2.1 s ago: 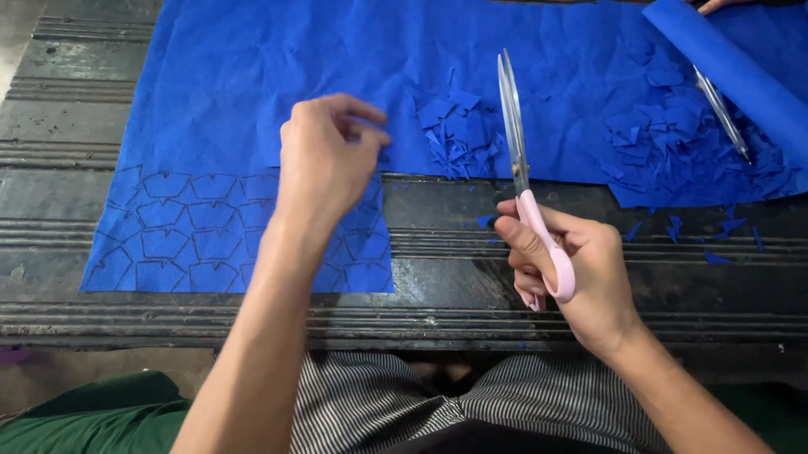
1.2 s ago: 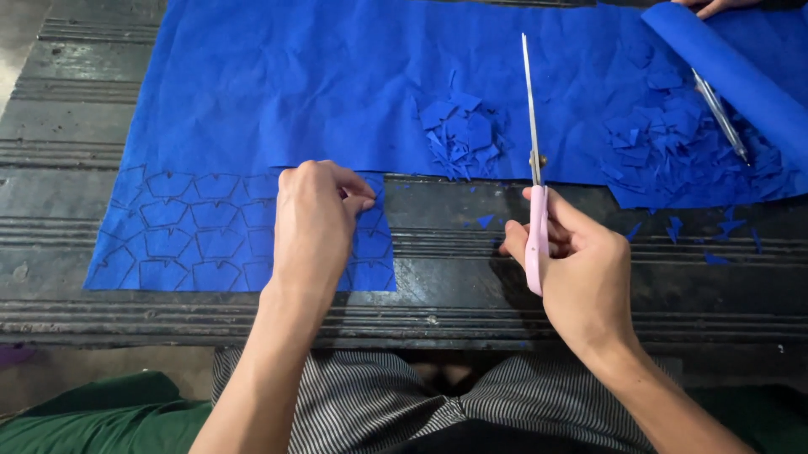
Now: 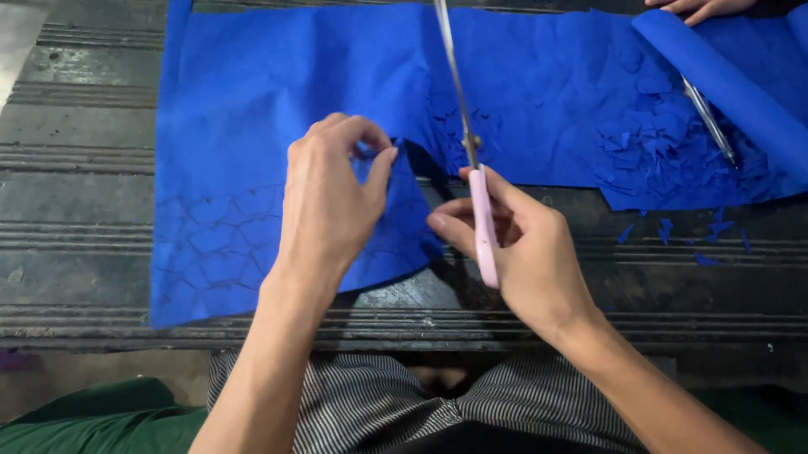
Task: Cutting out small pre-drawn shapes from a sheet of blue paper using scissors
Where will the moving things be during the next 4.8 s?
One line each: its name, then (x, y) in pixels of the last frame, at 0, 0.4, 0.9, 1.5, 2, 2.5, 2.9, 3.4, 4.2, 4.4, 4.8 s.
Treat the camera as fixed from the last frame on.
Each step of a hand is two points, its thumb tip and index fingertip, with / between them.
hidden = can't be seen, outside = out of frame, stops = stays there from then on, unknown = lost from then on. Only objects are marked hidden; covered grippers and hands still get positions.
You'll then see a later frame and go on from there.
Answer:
pink-handled scissors: (475, 161) (460, 148) (484, 143) (490, 143) (491, 153) (509, 216) (489, 229) (474, 236) (480, 231) stops
left hand: (391, 152)/(391, 155) (403, 139)/(404, 137) (410, 183)/(376, 168) (383, 182)/(369, 182) (388, 173)/(373, 176) (347, 115)/(329, 117) (340, 110)/(317, 113) (350, 129)/(333, 138) (344, 114)/(329, 128) stops
right hand: (435, 224)/(452, 181) (419, 207)/(443, 193) (446, 207)/(478, 150) (452, 202)/(474, 158) (458, 213)/(477, 168) (506, 271)/(486, 243) (498, 283)/(468, 262) (486, 287)/(456, 271) (509, 279)/(463, 266) (501, 274)/(463, 265) (502, 274)/(474, 271)

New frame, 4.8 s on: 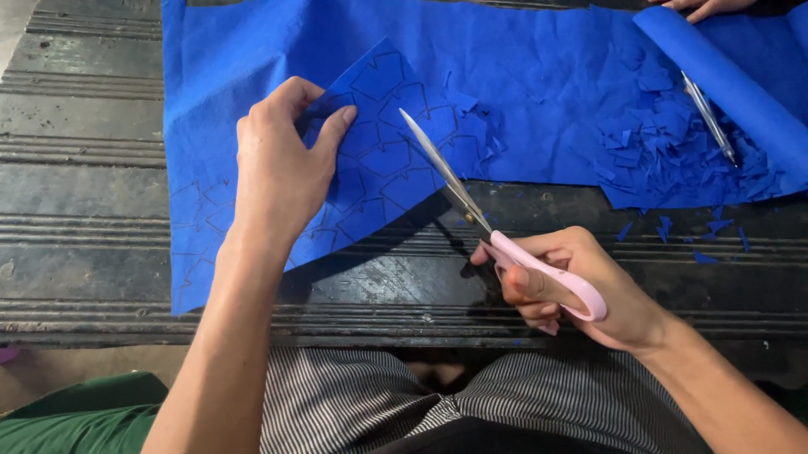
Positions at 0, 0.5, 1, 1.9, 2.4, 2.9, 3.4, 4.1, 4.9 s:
right hand: (502, 269)/(473, 266) (502, 283)/(481, 276) (502, 286)/(485, 277) (495, 284)/(475, 280) (492, 283)/(476, 281) (496, 290)/(477, 279) (503, 297)/(494, 289) (504, 298)/(494, 284) (519, 294)/(493, 272)

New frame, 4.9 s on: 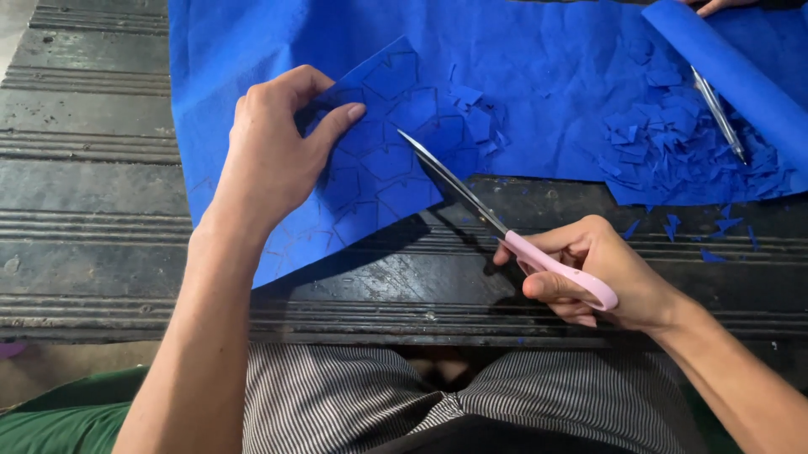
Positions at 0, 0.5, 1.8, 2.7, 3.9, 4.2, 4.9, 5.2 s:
pink-handled scissors: (499, 226) (494, 222) (493, 221) (483, 213) (478, 215) (477, 212) (480, 219) (478, 209)
left hand: (360, 105)/(342, 113) (373, 114)/(354, 123) (382, 120)/(368, 131) (376, 106)/(367, 139) (379, 108)/(368, 144) (376, 108)/(373, 142) (388, 114)/(376, 151) (385, 117)/(384, 151)
right hand: (523, 291)/(497, 269) (514, 286)/(495, 265) (525, 278)/(491, 266) (506, 270)/(481, 261) (489, 268)/(473, 259) (492, 273)/(477, 259) (490, 260)/(468, 251) (495, 262)/(476, 256)

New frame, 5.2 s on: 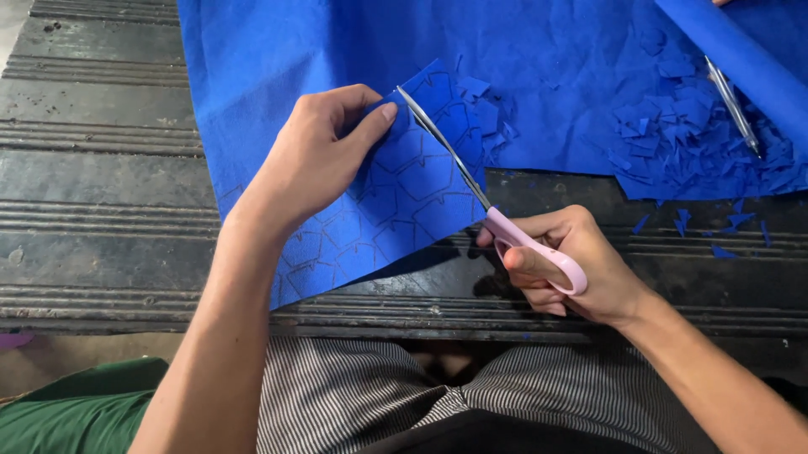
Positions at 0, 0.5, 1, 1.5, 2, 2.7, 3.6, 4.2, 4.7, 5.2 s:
pink-handled scissors: (485, 203) (482, 203) (485, 204) (521, 169) (509, 175) (491, 186) (501, 175) (520, 147) stops
blue paper strip with drawn shapes: hidden hidden (443, 163) (443, 163) (443, 163) (443, 163) (453, 165) (479, 113) (461, 121) (471, 135)
left hand: (392, 107)/(390, 142) (393, 118)/(395, 145) (378, 144)/(378, 158) (398, 179)/(386, 158) (372, 153)/(368, 138) (347, 178)/(349, 155) (422, 161)/(403, 148) (444, 146)/(422, 154) (441, 161)/(431, 129) (451, 166)/(441, 157)
right hand: (502, 257)/(482, 250) (499, 262)/(484, 250) (500, 266)/(485, 251) (524, 222)/(507, 212) (506, 229)/(493, 219) (485, 241)/(481, 228) (487, 229)/(485, 218) (486, 196)/(496, 183) stops

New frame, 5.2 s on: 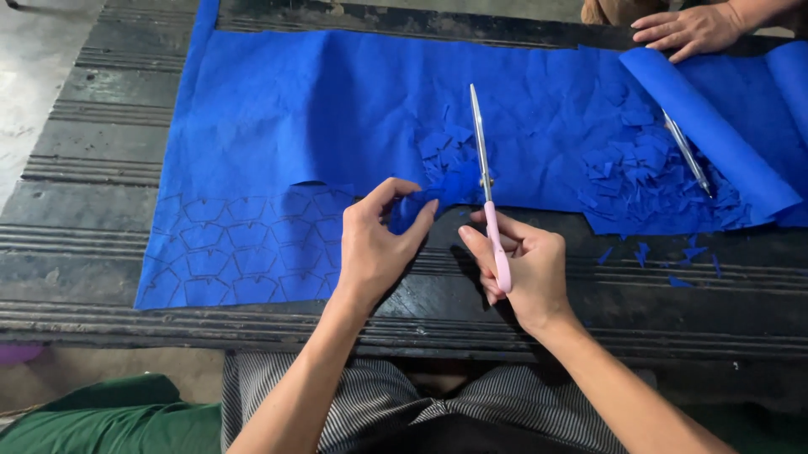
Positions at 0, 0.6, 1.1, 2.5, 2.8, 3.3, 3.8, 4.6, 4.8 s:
pink-handled scissors: (487, 193) (477, 200) (476, 197) (462, 243) stops
blue paper strip with drawn shapes: (437, 193) (431, 198) (422, 195) (408, 182) (407, 183) (410, 177) stops
left hand: (431, 206)/(423, 199) (437, 204)/(421, 174) (447, 202)/(436, 191) (431, 182)/(427, 187) (430, 183)/(426, 189) (437, 178)/(430, 183) (434, 181)/(430, 190) (434, 178)/(431, 183) (432, 178)/(431, 183)
right hand: (465, 234)/(469, 222) (455, 242)/(464, 227) (456, 241)/(465, 225) (453, 279)/(434, 279) (452, 276)/(431, 279) (466, 275)/(434, 278) (467, 280)/(433, 280) (464, 280)/(447, 288) (461, 281)/(448, 287)

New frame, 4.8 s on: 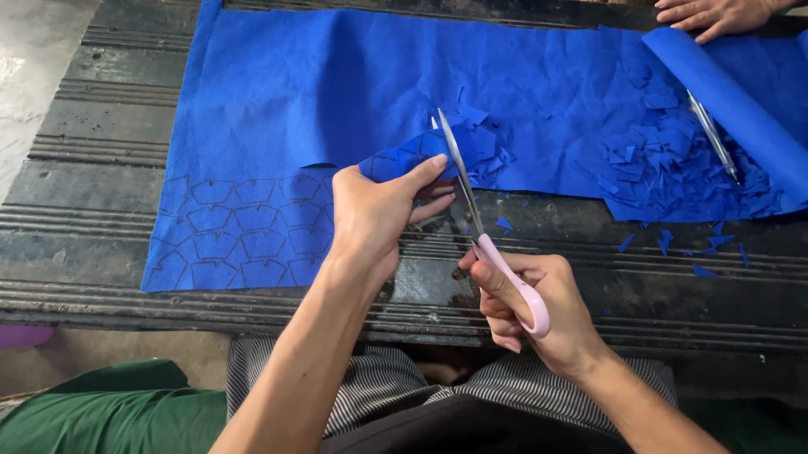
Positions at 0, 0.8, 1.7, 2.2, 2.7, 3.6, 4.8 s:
pink-handled scissors: (478, 226) (477, 228) (470, 243) (488, 216) stops
blue paper strip with drawn shapes: (419, 149) (416, 152) (397, 182) (409, 211) (432, 234) stops
small blue paper piece: hidden hidden hidden (437, 184) (439, 181) (447, 149) (451, 154)
left hand: (445, 159)/(443, 165) (441, 158)/(441, 166) (431, 180)/(425, 189) (431, 224)/(414, 207) (445, 189)/(418, 181) (453, 149)/(451, 150) (464, 155)/(452, 155)
right hand: (474, 267)/(460, 274) (472, 269)/(457, 275) (461, 275)/(495, 309) (479, 254)/(476, 265) (471, 252)/(475, 261) (480, 248)/(457, 247) (478, 258)/(455, 246)

